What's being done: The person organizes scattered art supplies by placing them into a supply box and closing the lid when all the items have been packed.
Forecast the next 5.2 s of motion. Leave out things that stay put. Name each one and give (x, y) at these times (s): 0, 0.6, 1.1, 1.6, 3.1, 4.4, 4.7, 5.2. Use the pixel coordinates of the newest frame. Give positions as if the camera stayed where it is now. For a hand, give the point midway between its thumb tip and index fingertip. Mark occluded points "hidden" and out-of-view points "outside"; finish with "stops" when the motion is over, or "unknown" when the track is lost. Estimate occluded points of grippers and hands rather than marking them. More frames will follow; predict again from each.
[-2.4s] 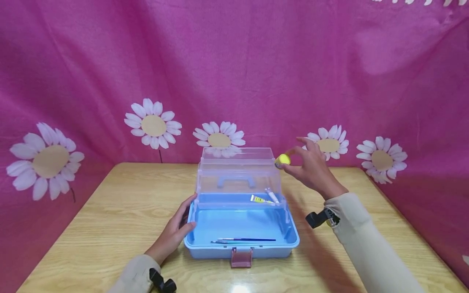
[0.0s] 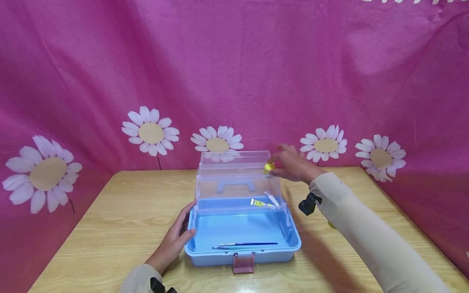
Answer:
right hand: (271, 168) (271, 167) (284, 166) (292, 175) (310, 194) (341, 210) stops

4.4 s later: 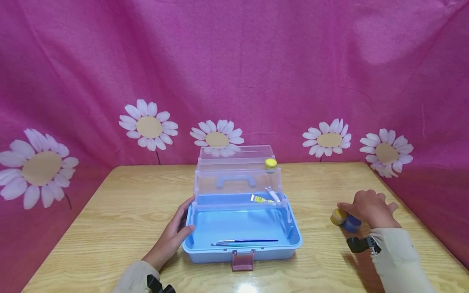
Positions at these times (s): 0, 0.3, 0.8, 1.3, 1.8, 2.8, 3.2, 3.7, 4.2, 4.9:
red paint jar: (344, 208) (344, 208) (344, 208) (344, 207) (345, 203) (325, 187) (313, 180) (301, 172) (295, 163) (286, 152)
right hand: (344, 208) (345, 207) (344, 207) (344, 206) (345, 204) (324, 187) (313, 181) (301, 173) (296, 163) (288, 153)

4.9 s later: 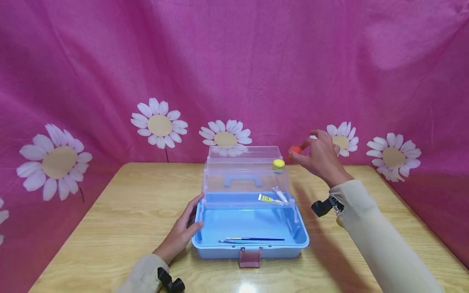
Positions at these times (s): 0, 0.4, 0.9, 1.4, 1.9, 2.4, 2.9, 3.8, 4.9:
red paint jar: (295, 153) (285, 151) (271, 154) (265, 159) (263, 164) (261, 166) stops
right hand: (296, 154) (286, 153) (273, 155) (268, 159) (265, 163) (264, 167) (263, 167) (262, 166) (293, 173)

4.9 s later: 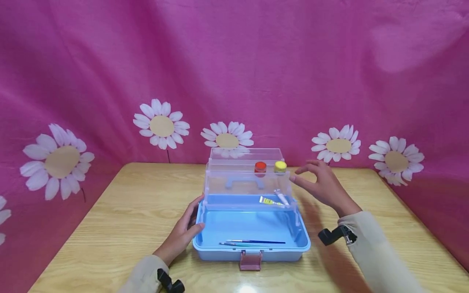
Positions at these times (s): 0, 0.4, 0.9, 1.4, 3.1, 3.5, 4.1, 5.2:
ochre yellow paint jar: hidden (347, 221) (347, 221) (347, 221) (345, 222) (345, 222) (345, 221) (339, 211)
right hand: (294, 175) (309, 182) (320, 192) (326, 198) (345, 217) (345, 217) (344, 218) (339, 209)

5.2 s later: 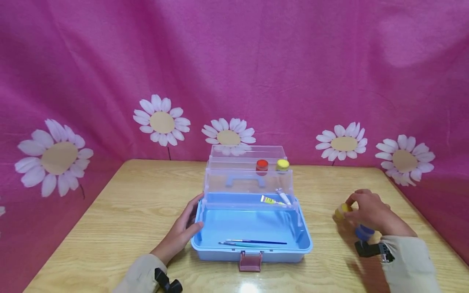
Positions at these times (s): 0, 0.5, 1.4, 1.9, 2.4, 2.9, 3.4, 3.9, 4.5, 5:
ochre yellow paint jar: (343, 212) (335, 202) (327, 193) (320, 186) (313, 177) (303, 173) (289, 167) (272, 161) (257, 158) (248, 158)
right hand: (343, 209) (334, 201) (326, 192) (321, 186) (315, 177) (304, 172) (290, 166) (273, 160) (260, 158) (252, 157)

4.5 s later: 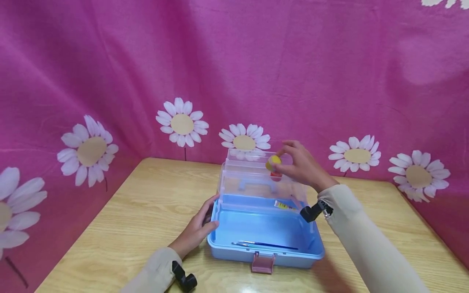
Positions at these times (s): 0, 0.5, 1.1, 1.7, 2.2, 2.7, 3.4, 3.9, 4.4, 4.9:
ochre yellow paint jar: (273, 163) (265, 162) (261, 166) (257, 169) stops
right hand: (276, 164) (268, 162) (262, 166) (258, 169) (256, 171) (256, 170) (263, 164) (277, 165) (290, 168) (302, 173)

